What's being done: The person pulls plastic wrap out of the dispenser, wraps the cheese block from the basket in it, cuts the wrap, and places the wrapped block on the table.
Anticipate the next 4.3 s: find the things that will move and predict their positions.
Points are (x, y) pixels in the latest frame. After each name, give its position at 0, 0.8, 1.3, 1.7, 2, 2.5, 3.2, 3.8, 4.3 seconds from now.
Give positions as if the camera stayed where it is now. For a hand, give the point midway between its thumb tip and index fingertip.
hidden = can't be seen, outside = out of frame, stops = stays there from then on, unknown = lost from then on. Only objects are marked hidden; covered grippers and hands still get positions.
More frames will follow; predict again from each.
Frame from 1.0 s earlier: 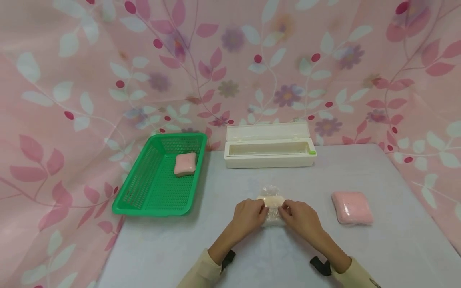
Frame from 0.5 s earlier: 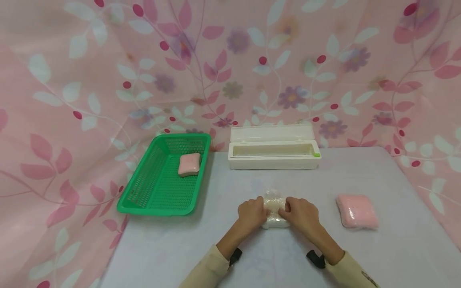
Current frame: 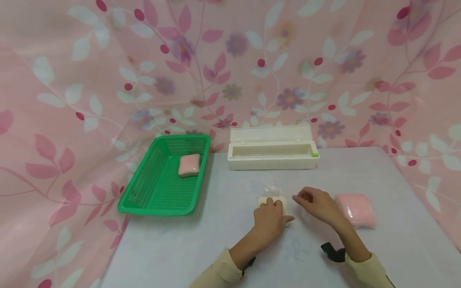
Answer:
left hand: (283, 216) (265, 218) (263, 209) (263, 210) (268, 222) (268, 221) (266, 210) (267, 208) (265, 212)
right hand: (294, 200) (307, 199) (303, 203) (292, 212) (279, 219) (274, 222) (275, 212) stops

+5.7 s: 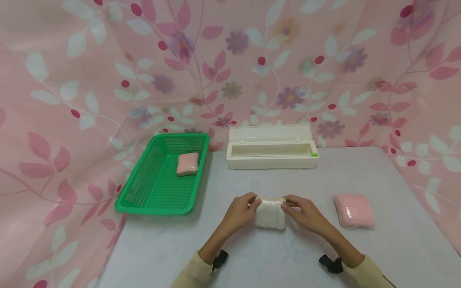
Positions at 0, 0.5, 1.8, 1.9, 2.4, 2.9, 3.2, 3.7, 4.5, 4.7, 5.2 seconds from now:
white wrapped cheese block: (271, 214) (272, 216) (328, 182) (334, 180) (342, 182) stops
left hand: (260, 203) (263, 208) (253, 208) (252, 208) (247, 205) (239, 162) (240, 149) (243, 152) (237, 151) (238, 150) (238, 147)
right hand: (280, 206) (278, 210) (337, 184) (344, 184) (352, 187) (326, 164) (313, 157) (308, 157) (306, 154) (305, 152) (299, 152)

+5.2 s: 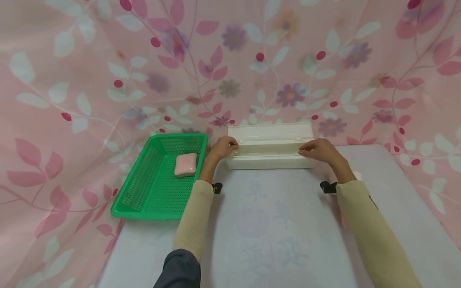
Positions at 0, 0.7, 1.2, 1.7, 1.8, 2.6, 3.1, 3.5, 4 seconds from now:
clear plastic wrap sheet: (269, 149) (271, 144) (270, 146) (270, 146) (272, 144) (272, 135) (274, 125) (276, 117) (278, 106)
left hand: (237, 147) (236, 138) (234, 136) (233, 135) (232, 134) (228, 117) (226, 100) (222, 80) (216, 58)
right hand: (300, 152) (304, 139) (305, 149) (310, 145) (312, 141) (318, 120) (325, 101) (333, 82) (347, 59)

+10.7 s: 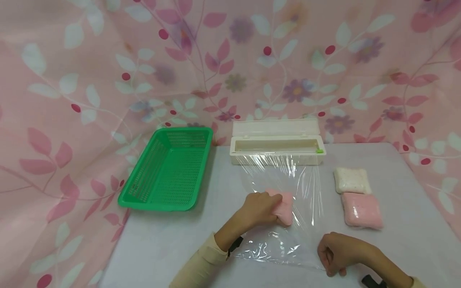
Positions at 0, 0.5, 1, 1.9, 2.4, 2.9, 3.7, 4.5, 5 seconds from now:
small pink cheese block: (279, 208) (278, 209) (275, 205) (275, 205) (275, 205) (275, 205) (275, 205) (275, 200) (276, 186)
clear plastic wrap sheet: (280, 213) (281, 213) (280, 213) (280, 205) (280, 195) (279, 190) (279, 190) (277, 190) (277, 179)
left hand: (275, 213) (274, 212) (240, 254) (234, 247) (237, 200) (239, 192) (240, 185) (264, 205) (263, 185)
right hand: (329, 274) (329, 275) (329, 274) (334, 257) (332, 208) (322, 194) (320, 186) (284, 204) (286, 189)

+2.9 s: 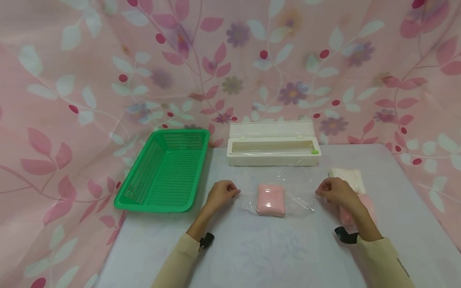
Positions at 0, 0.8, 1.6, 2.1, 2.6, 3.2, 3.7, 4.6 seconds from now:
small pink cheese block: (271, 200) (271, 200) (272, 200) (273, 186) (273, 180) (272, 177) stops
clear plastic wrap sheet: (276, 190) (276, 191) (274, 191) (273, 179) (273, 176) stops
left hand: (237, 193) (237, 186) (261, 206) (259, 186) (257, 176) (260, 168) (263, 175) (261, 171)
right hand: (318, 194) (316, 186) (281, 205) (283, 189) (283, 180) (281, 173) (281, 173) (298, 160)

